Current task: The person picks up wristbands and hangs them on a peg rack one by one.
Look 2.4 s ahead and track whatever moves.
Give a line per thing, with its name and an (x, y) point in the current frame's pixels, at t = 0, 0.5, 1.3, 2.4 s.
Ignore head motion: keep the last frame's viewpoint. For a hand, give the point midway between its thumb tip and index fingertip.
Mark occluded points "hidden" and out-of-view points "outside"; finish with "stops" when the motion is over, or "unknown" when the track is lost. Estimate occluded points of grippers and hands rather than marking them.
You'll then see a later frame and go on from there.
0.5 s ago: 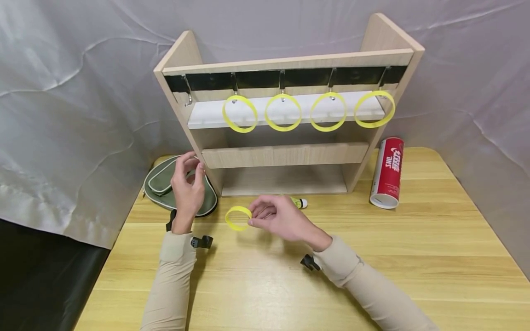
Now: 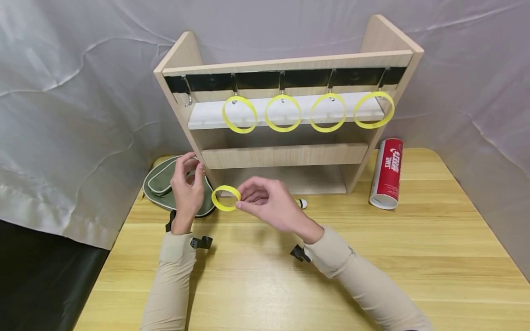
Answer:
yellow wristband: (226, 198) (213, 173) (194, 129) (193, 118)
right hand: (238, 201) (225, 178) (207, 136) (221, 144)

